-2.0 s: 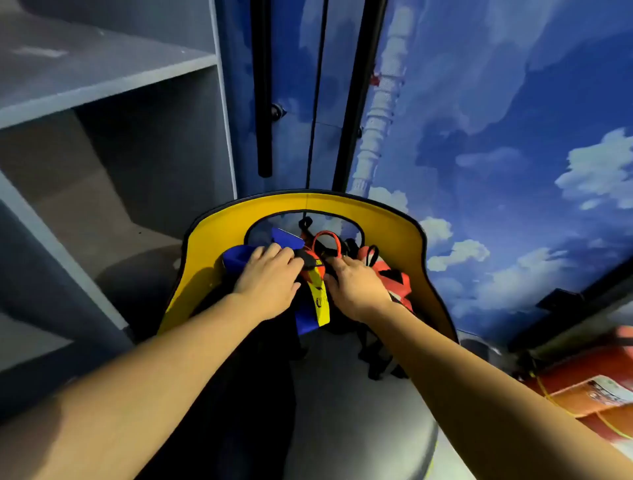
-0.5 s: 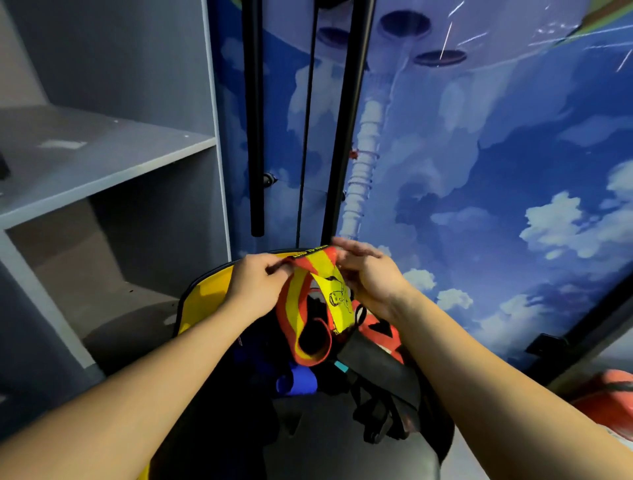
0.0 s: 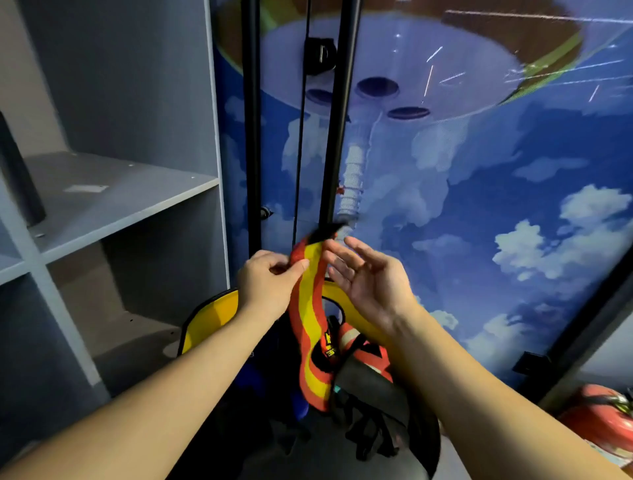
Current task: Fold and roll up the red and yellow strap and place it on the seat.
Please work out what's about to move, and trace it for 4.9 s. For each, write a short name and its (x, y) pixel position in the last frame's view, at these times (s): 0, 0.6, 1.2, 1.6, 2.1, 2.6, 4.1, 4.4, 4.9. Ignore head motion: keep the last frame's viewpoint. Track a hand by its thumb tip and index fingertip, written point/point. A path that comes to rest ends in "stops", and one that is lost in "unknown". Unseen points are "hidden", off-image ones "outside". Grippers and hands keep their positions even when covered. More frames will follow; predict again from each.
red and yellow wrist strap: (311, 319) (325, 322) (329, 276) (332, 291) (334, 292) (329, 292) (367, 302) (353, 427) (285, 433)
left hand: (305, 260)/(296, 265) (321, 277)/(319, 258) (311, 228)/(309, 222) (325, 308)/(306, 307) (310, 287)/(306, 287) (295, 280)/(295, 282) (353, 153)/(363, 161) (341, 156)/(346, 174) (271, 380)/(277, 371)
right hand: (349, 248)/(342, 241) (324, 256)/(324, 259) (345, 218)/(341, 219) (346, 232)/(346, 239) (349, 238)/(350, 247) (360, 245)/(358, 253) (413, 126)/(396, 142) (443, 121)/(417, 142) (307, 368)/(309, 367)

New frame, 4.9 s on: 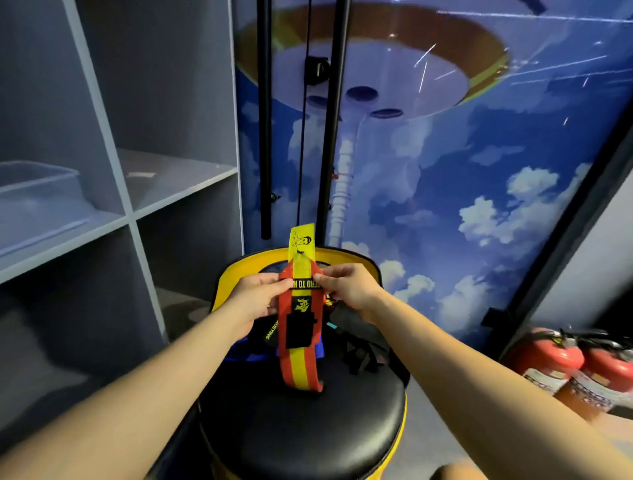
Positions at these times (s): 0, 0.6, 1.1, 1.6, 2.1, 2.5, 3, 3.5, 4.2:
red and yellow wrist strap: (301, 317) (300, 315) (295, 322) (293, 325) (294, 325) (291, 314) (280, 301) (284, 279) (298, 217)
red and yellow wrist strap: (313, 275) (313, 275) (313, 275) (310, 272) (313, 268) (319, 257) (323, 252) (334, 219) (365, 191)
left hand: (291, 285)/(294, 282) (294, 280)/(296, 276) (288, 290)/(289, 286) (285, 292)/(285, 288) (286, 290)/(286, 288) (284, 279)/(285, 276) (271, 265)/(272, 260) (272, 233)/(273, 229) (287, 172)/(288, 163)
right hand: (314, 277)/(314, 280) (337, 278)/(336, 283) (325, 298)/(319, 296) (325, 297)/(321, 297) (329, 295)/(324, 295) (325, 264)/(318, 264) (324, 254)/(323, 253) (333, 200)/(333, 199) (369, 136)/(366, 134)

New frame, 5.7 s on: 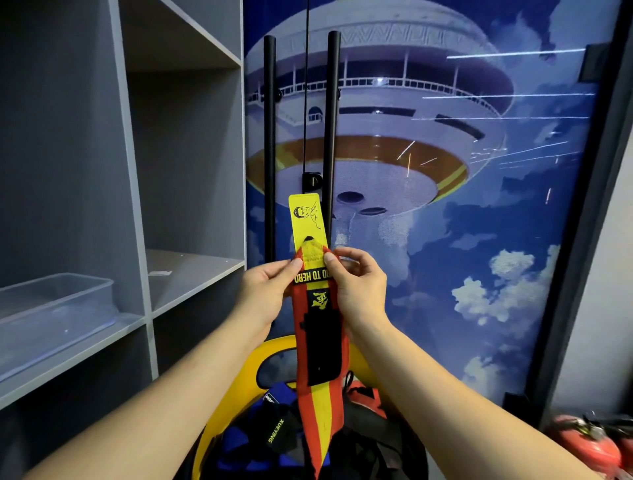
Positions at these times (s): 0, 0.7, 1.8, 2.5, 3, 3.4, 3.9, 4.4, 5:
red and yellow wrist strap: (316, 332) (289, 352) (330, 378) outside outside (304, 461) (301, 463) (299, 473) (302, 469)
red and yellow wrist strap: (322, 327) (306, 366) (335, 380) outside outside (308, 463) (304, 465) (302, 475) (304, 470)
left hand: (299, 261)/(305, 258) (299, 252)/(307, 245) (308, 274)/(311, 276) (304, 419)/(302, 412) (296, 402)/(293, 402) (291, 377)/(289, 378) (291, 380)/(290, 379) (281, 462)/(285, 463) outside
right hand: (324, 254)/(332, 253) (318, 250)/(313, 244) (351, 272)/(349, 274) (330, 417)/(330, 417) (318, 401)/(317, 402) (309, 375)/(311, 379) (311, 378)/(311, 379) (320, 455)/(318, 461) outside

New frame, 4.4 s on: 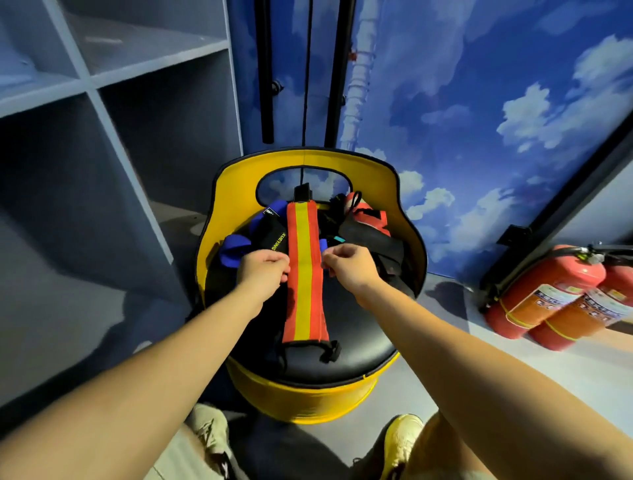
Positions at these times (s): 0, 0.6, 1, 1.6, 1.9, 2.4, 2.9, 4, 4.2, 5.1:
left hand: (285, 260)/(290, 260) (293, 326)/(288, 320) (301, 326)/(298, 324) (298, 347)/(304, 336) (303, 341)/(309, 322) (304, 332)/(306, 319) (302, 318)/(304, 315) (296, 337)/(298, 321) (302, 336)/(302, 324) (300, 319)/(296, 306)
right hand: (326, 256)/(324, 261) (322, 326)/(324, 324) (314, 342)/(320, 331) (318, 344)/(319, 336) (319, 337)/(318, 323) (320, 328)/(315, 321) (318, 321)/(314, 317) (322, 333)/(322, 324) (322, 334)/(322, 325) (322, 331)/(320, 309)

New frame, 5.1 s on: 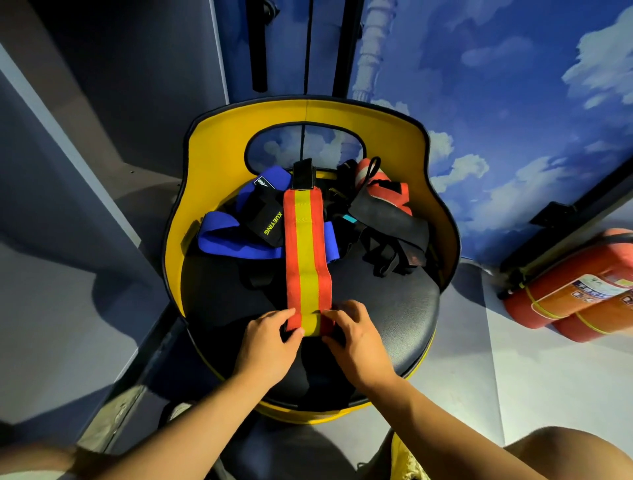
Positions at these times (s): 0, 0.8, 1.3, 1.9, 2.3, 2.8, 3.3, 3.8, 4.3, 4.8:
left hand: (299, 325)/(294, 306) (299, 340)/(299, 313) (301, 317)/(294, 306) (299, 329)/(291, 308) (297, 322)/(290, 308) (301, 309)/(295, 300) (310, 332)/(301, 300) (302, 327)/(290, 296) (305, 310)/(297, 310) (305, 308)/(295, 291)
right hand: (327, 339)/(325, 311) (326, 337)/(333, 326) (323, 318)/(331, 309) (325, 330)/(331, 312) (324, 332)/(329, 309) (325, 312)/(336, 301) (321, 331)/(329, 306) (322, 326)/(326, 296) (322, 310)/(334, 305) (325, 310)/(334, 293)

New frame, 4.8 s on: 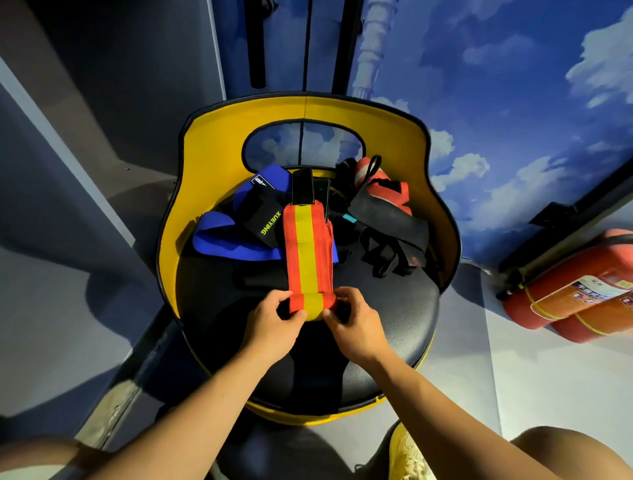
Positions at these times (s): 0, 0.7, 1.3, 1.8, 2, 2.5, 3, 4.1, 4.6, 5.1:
red and yellow wrist strap: (308, 260) (305, 260) (311, 268) (309, 265) (311, 269) (308, 277) (311, 279) (311, 289) stops
red and yellow wrist strap: (316, 262) (314, 262) (318, 270) (315, 267) (317, 271) (313, 278) (315, 280) (314, 290) stops
left hand: (303, 309)/(293, 292) (297, 289)/(287, 292) (300, 307)/(295, 299) (301, 306)/(295, 287) (303, 311)/(296, 289) (299, 294)/(293, 294) (308, 310)/(293, 292) (298, 307)/(292, 295) (302, 291)/(295, 288) (301, 311)/(301, 294)
right hand: (323, 312)/(332, 294) (320, 291)/(331, 293) (329, 311)/(336, 300) (327, 298)/(327, 287) (331, 319)/(330, 290) (325, 297)/(330, 292) (329, 294)/(338, 298) (328, 312)/(333, 302) (326, 290)/(331, 294) (323, 296)/(327, 295)

